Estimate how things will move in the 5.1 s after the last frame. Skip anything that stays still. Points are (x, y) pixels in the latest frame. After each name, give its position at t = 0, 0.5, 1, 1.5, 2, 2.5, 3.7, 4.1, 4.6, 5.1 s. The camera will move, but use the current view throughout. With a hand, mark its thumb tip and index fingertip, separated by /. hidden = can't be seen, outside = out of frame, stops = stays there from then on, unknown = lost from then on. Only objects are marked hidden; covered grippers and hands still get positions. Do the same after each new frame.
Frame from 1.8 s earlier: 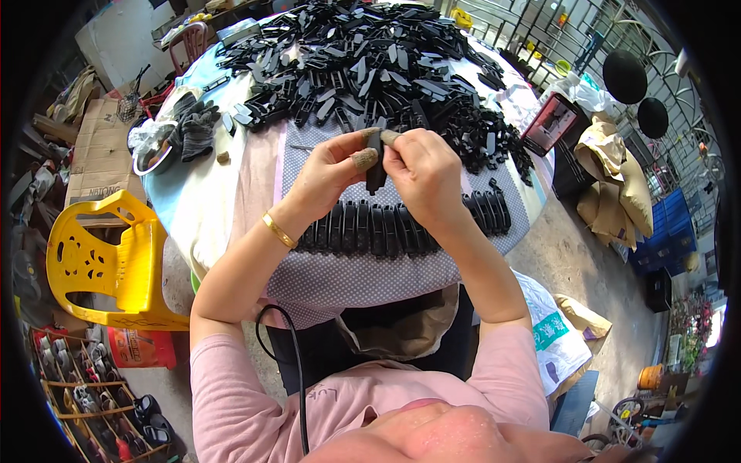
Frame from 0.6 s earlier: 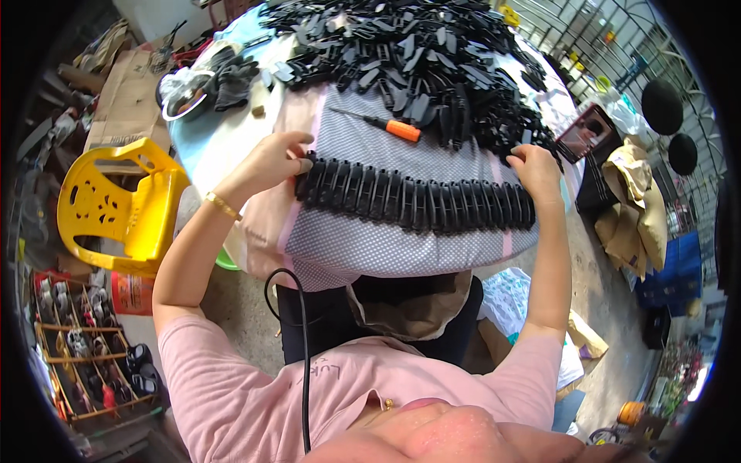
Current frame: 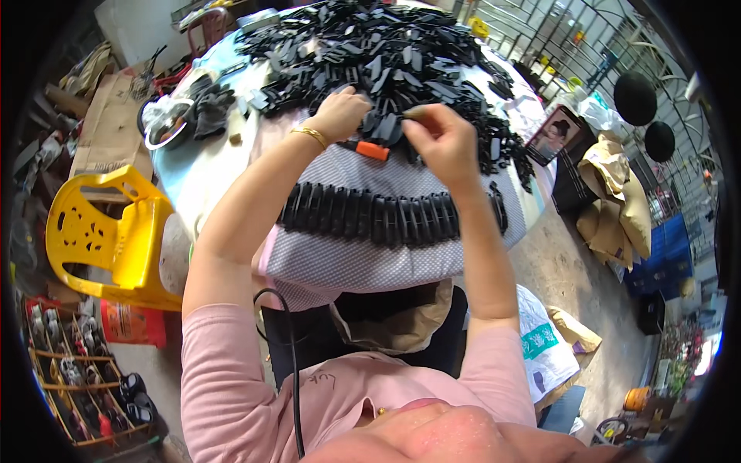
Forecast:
black plastic clip: hidden (400, 132) (383, 152) (374, 158) (273, 170) (271, 200) hidden (271, 194) stops
black plastic clip: hidden hidden hidden hidden hidden hidden (387, 121) (379, 139) (386, 152) (372, 147)
left hand: (351, 117)/(359, 117) (372, 153)/(381, 133) (371, 138)/(386, 125) (358, 138)/(373, 127) (267, 153)/(279, 144) (271, 182)/(280, 166) (381, 112)/(383, 107) (369, 132)/(386, 142) (374, 148)/(391, 131) (365, 144)/(378, 122)
right hand: (408, 124)/(409, 117) (399, 134)/(403, 125) (393, 139)/(400, 133) (378, 161)/(380, 147) (458, 121)/(461, 119) (468, 156)/(473, 139) (428, 122)/(429, 117) (410, 132)/(411, 119) (403, 137)/(406, 129) (382, 152)/(387, 138)

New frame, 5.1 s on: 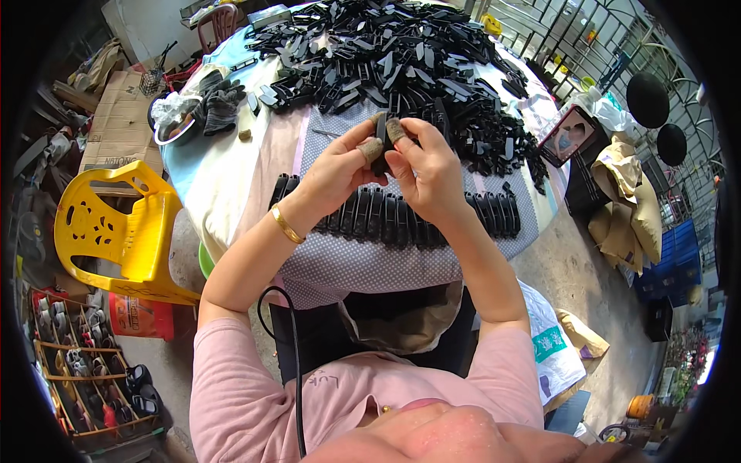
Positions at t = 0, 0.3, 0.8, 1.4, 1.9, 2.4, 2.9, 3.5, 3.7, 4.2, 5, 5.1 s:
black plastic clip: (381, 146) (303, 138) (265, 194) hidden hidden (268, 193) stops
black plastic clip: hidden hidden hidden hidden (392, 131) (390, 152) (392, 164) (383, 160) (331, 148) (252, 190) hidden hidden
left hand: (374, 142)/(388, 120) (305, 137)/(309, 120) (266, 189)/(274, 184) (376, 125)/(358, 122) (372, 138)/(384, 130) (375, 143)/(391, 132) (381, 155)/(399, 144) (385, 158)/(389, 152) (329, 137)/(334, 132) (254, 179)/(259, 177) (393, 131)/(368, 124) (391, 131)/(366, 126)
right hand: (391, 151)/(397, 137) (463, 120)/(467, 112) (472, 170)/(475, 162) (421, 128)/(421, 118) (430, 126)/(431, 115) (411, 143)/(414, 132) (405, 152)/(406, 141) (388, 174)/(398, 158) (442, 135)/(443, 119) (470, 145)/(470, 143) (418, 141)/(425, 136) (420, 140)/(427, 135)

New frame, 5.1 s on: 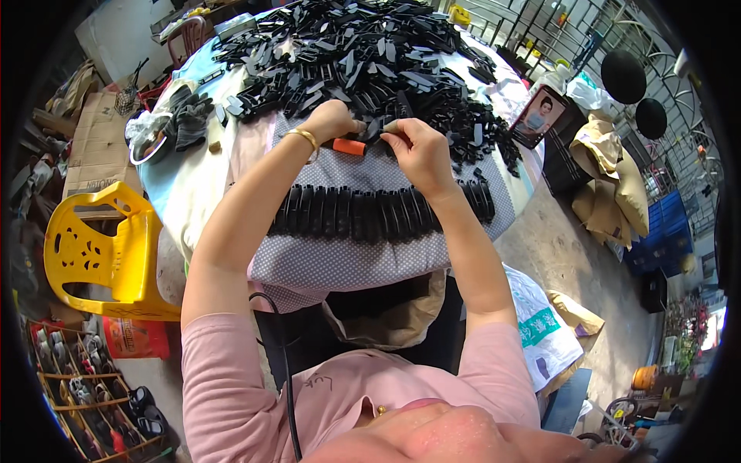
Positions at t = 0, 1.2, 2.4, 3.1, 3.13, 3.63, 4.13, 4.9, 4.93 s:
black plastic clip: (368, 130) (355, 158) (219, 198) stops
black plastic clip: hidden hidden hidden (359, 100) (362, 102) (369, 155) (351, 154) (215, 192) (215, 192)
left hand: (362, 129)/(337, 126) (356, 157)/(366, 142) (255, 130)/(261, 122) (361, 103)/(363, 99) (359, 102)/(366, 99) (366, 155)/(372, 130) (354, 154)/(362, 134) (210, 182)/(211, 175) (210, 180)/(210, 172)
right hand: (388, 134)/(395, 129) (361, 160)/(368, 144) (442, 137)/(441, 128) (426, 115)/(427, 106) (423, 116)/(425, 106) (380, 146)/(385, 141) (365, 156)/(364, 143) (440, 163)/(441, 155) (441, 164)/(442, 156)

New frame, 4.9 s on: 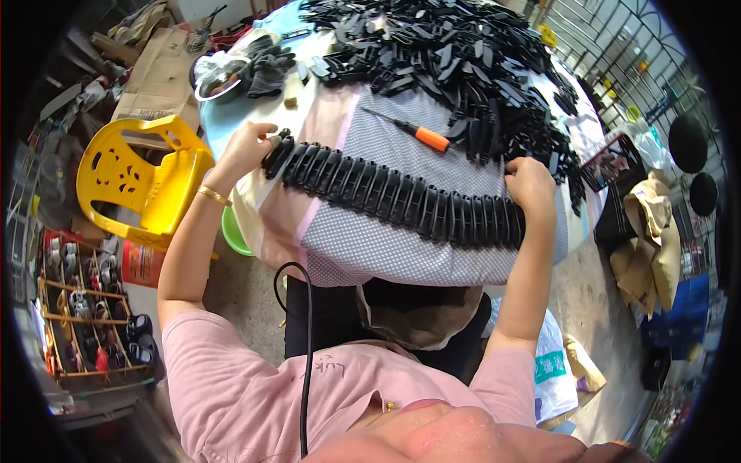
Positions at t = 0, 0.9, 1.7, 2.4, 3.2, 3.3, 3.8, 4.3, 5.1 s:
black plastic clip: hidden (457, 122) (449, 154) (445, 154) (428, 149) (427, 146) (254, 130) (263, 149) (263, 149)
left hand: (271, 136)/(273, 129) (448, 123)/(441, 115) (438, 139)/(452, 136) (446, 140)/(443, 137) (436, 143)/(442, 133) (432, 141)/(438, 134) (262, 119)/(266, 113) (279, 115)/(286, 96) (435, 99)/(431, 105)
right hand: (508, 179)/(509, 171) (491, 138)/(495, 131) (470, 139)/(471, 132) (464, 142)/(469, 135) (443, 166)/(447, 148) (439, 168)/(444, 147) (502, 155)/(506, 147) (510, 170)/(508, 163) (494, 135)/(496, 128)

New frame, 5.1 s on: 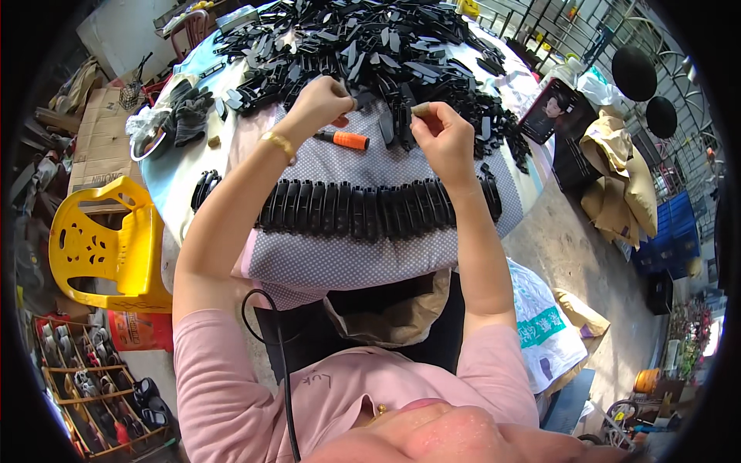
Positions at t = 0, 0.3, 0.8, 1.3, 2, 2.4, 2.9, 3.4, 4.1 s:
black plastic clip: (347, 97) (359, 130) (367, 144) (355, 141) (182, 167) (191, 189) stops
black plastic clip: hidden hidden hidden hidden hidden hidden (397, 133) (376, 128) (330, 130)
left hand: (350, 100)/(348, 106) (345, 132)/(364, 129) (354, 149)/(373, 125) (349, 148)/(363, 121) (178, 171)/(182, 167) (181, 187)/(179, 187) (399, 133)/(379, 116) (362, 127)/(365, 112) (351, 116)/(349, 115)
right hand: (413, 120)/(415, 112) (396, 122)/(401, 113) (392, 130)/(399, 128) (372, 143)/(376, 133) (456, 147)/(464, 139) (460, 155)/(462, 141) (440, 135)/(443, 129) (394, 125)/(397, 112) (380, 135)/(380, 121)

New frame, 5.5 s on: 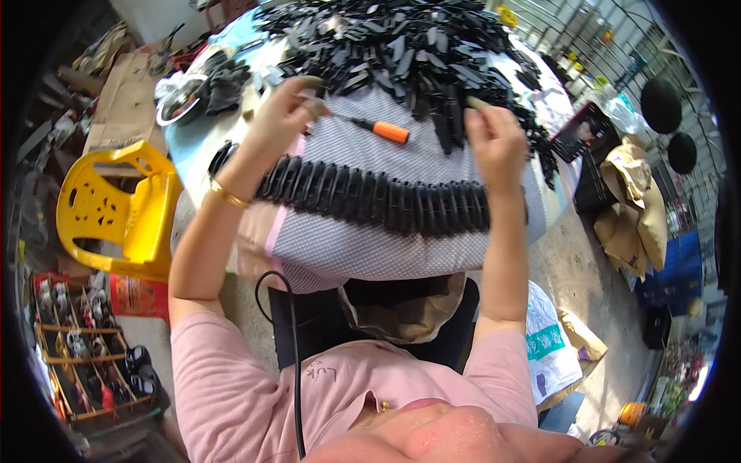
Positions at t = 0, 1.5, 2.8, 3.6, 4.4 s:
black plastic clip: (310, 106) (215, 158) stops
black plastic clip: hidden (414, 119) (422, 139) (414, 139) (530, 211)
left hand: (318, 101)/(322, 85) (425, 123)/(424, 117) (416, 141)/(422, 125) (415, 140)/(423, 130) (374, 127)/(379, 113)
right hand: (472, 113)/(474, 107) (466, 118)/(466, 108) (434, 129)/(439, 120) (424, 144)/(426, 130) (531, 207)/(536, 195)

